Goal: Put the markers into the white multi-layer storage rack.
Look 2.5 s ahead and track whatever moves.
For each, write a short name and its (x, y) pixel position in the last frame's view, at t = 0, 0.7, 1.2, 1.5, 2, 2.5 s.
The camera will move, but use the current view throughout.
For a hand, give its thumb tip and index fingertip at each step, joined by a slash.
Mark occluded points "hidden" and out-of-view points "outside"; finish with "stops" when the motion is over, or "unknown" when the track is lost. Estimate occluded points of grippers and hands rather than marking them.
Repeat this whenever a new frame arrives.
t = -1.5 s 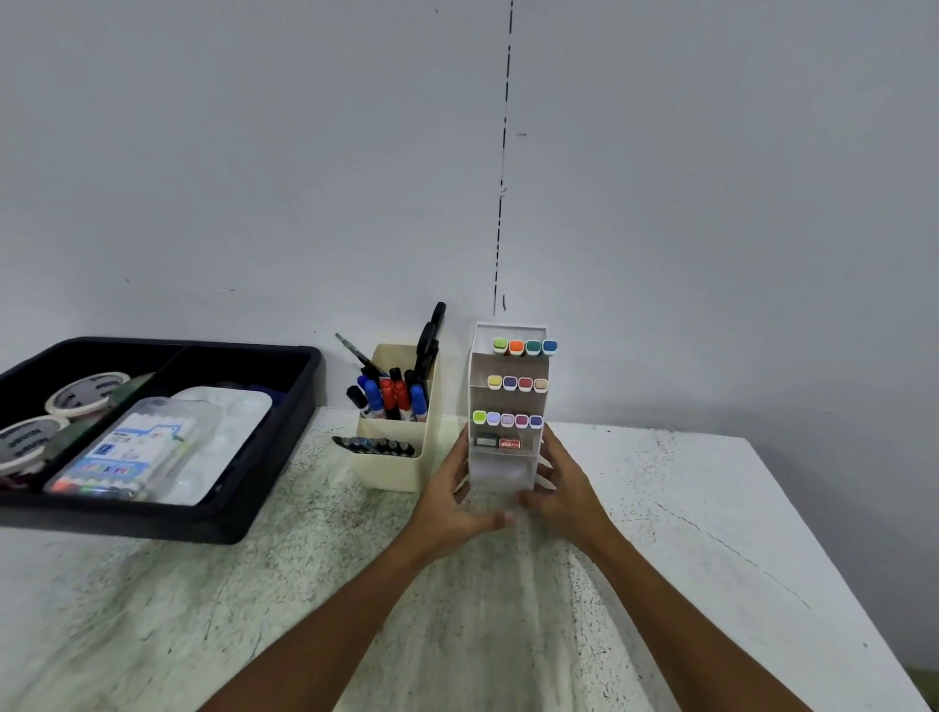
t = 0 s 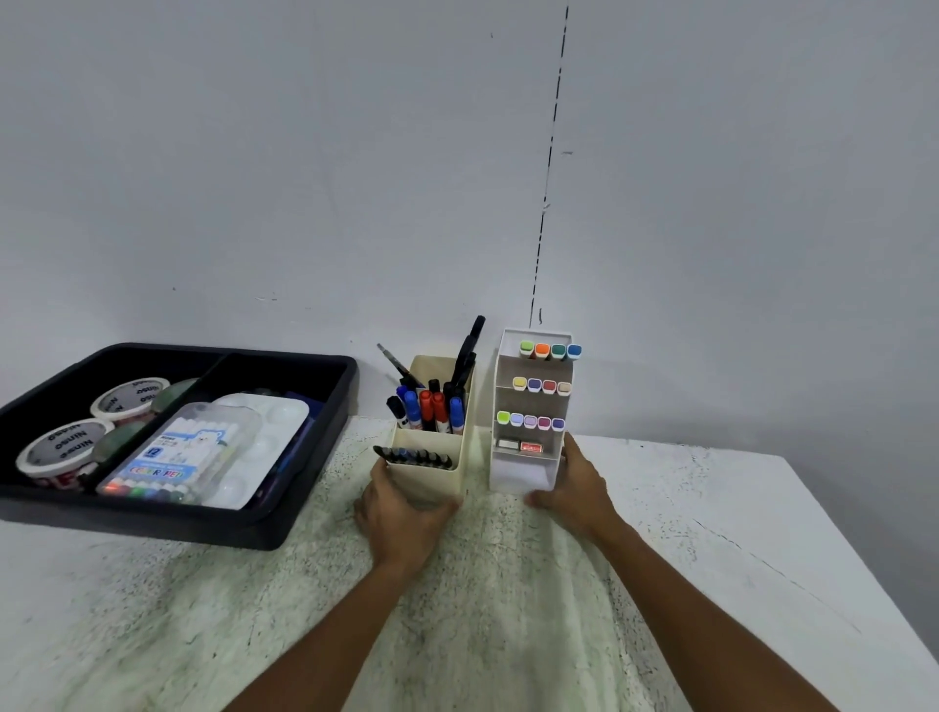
black divided plastic tray: (176, 439) (176, 439) (184, 442) (182, 441) (212, 444) (216, 440)
left hand: (465, 497)/(398, 460) (266, 545)/(264, 499) outside outside (7, 496)/(22, 444) (6, 490)/(32, 440)
right hand: (519, 503)/(550, 445) (309, 532)/(314, 487) (159, 496)/(269, 428) (151, 497)/(276, 432) (196, 510)/(319, 443) (203, 507)/(316, 445)

